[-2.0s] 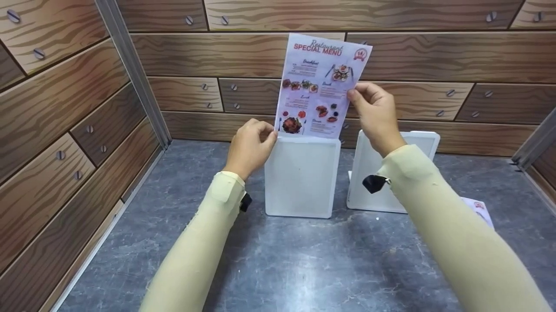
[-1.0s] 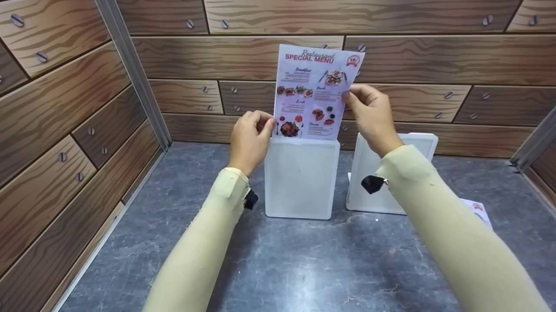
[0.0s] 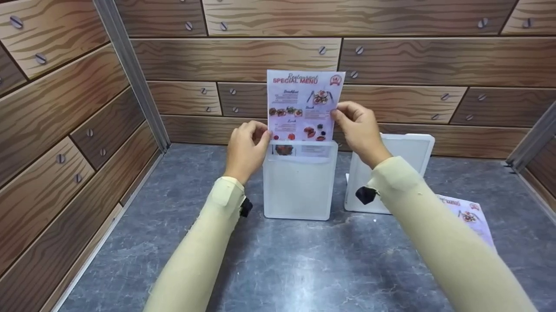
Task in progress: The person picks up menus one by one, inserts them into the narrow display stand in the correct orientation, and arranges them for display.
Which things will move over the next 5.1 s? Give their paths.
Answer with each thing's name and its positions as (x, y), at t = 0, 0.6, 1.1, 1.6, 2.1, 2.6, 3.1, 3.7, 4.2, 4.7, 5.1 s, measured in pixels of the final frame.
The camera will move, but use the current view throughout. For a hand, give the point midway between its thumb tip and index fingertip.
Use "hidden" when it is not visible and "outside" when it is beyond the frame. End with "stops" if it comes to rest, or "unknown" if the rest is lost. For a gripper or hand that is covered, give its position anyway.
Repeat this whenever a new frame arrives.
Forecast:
printed special menu sheet: (302, 118) (301, 125) (300, 134) (303, 142) (300, 151) (300, 153) (299, 160) (299, 164) (299, 171) (300, 172) (299, 176)
left hand: (278, 137) (276, 123) (277, 131) (281, 133) (279, 137) (279, 131) (279, 134) (279, 131) (281, 140) stops
right hand: (336, 118) (334, 122) (336, 130) (336, 129) (335, 134) (338, 129) (337, 133) (335, 133) (336, 138) (336, 137) (337, 143)

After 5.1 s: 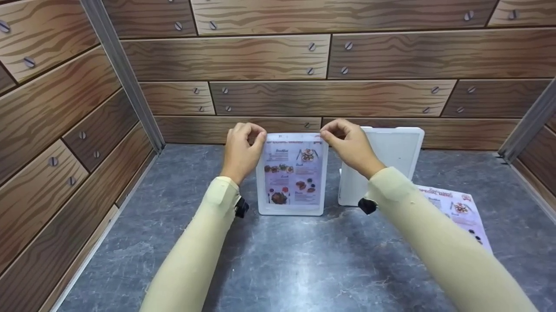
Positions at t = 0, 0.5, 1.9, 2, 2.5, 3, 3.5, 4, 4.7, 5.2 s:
left hand: (274, 139) (273, 139) (281, 147) (280, 147) (273, 154) (271, 159) (268, 160) (265, 172) (276, 186) (271, 184)
right hand: (328, 138) (331, 139) (329, 145) (332, 146) (356, 161) (395, 170) (416, 175) (414, 177) (409, 181) (410, 181)

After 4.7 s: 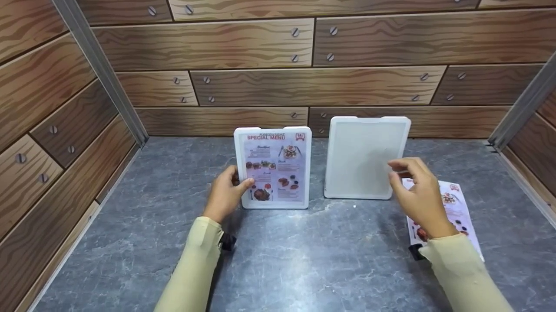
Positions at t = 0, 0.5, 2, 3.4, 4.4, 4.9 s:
printed special menu sheet: (274, 169) (268, 166) (261, 164) stops
white menu display stand: (274, 169) (268, 166) (261, 165) stops
left hand: (260, 180) (255, 177) (299, 168) (339, 190) (338, 189) (337, 185)
right hand: (394, 172) (395, 172) (410, 167) (394, 180) (389, 182) (387, 183)

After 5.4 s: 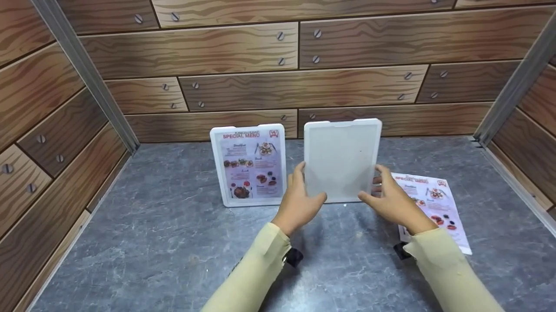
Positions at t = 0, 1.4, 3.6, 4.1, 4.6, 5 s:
printed special menu sheet: (431, 211) (431, 211) hidden (422, 183) (406, 166) (361, 172)
left hand: (321, 181) (323, 175) (377, 217) (375, 196) (361, 180) (330, 176)
right hand: (372, 182) (382, 187) unknown

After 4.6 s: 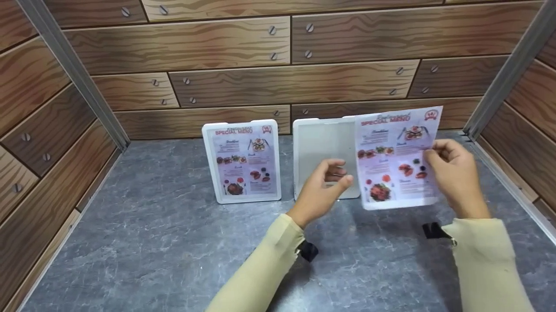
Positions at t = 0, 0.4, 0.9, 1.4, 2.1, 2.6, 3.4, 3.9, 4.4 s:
printed special menu sheet: (398, 160) (354, 166) (325, 172) (310, 168) stops
left hand: (354, 174) (323, 171) (302, 175) (289, 169) (291, 171) stops
right hand: (426, 155) (385, 160) (357, 169) (347, 165) stops

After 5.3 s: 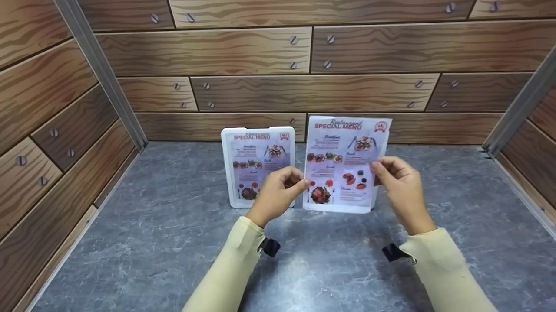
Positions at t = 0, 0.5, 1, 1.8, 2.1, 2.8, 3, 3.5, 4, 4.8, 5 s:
printed special menu sheet: (344, 166) (349, 159) (354, 156) (353, 152) (356, 156) (361, 153) (362, 148) (361, 127) (372, 97) (377, 76) (376, 75)
left hand: (316, 185) (318, 190) (318, 193) (319, 192) (320, 192) (326, 191) (327, 188) (325, 169) (328, 143) (334, 124) (334, 124)
right hand: (376, 167) (380, 165) (386, 162) (386, 163) (387, 163) (390, 157) (393, 152) (392, 135) (403, 106) (407, 80) (406, 79)

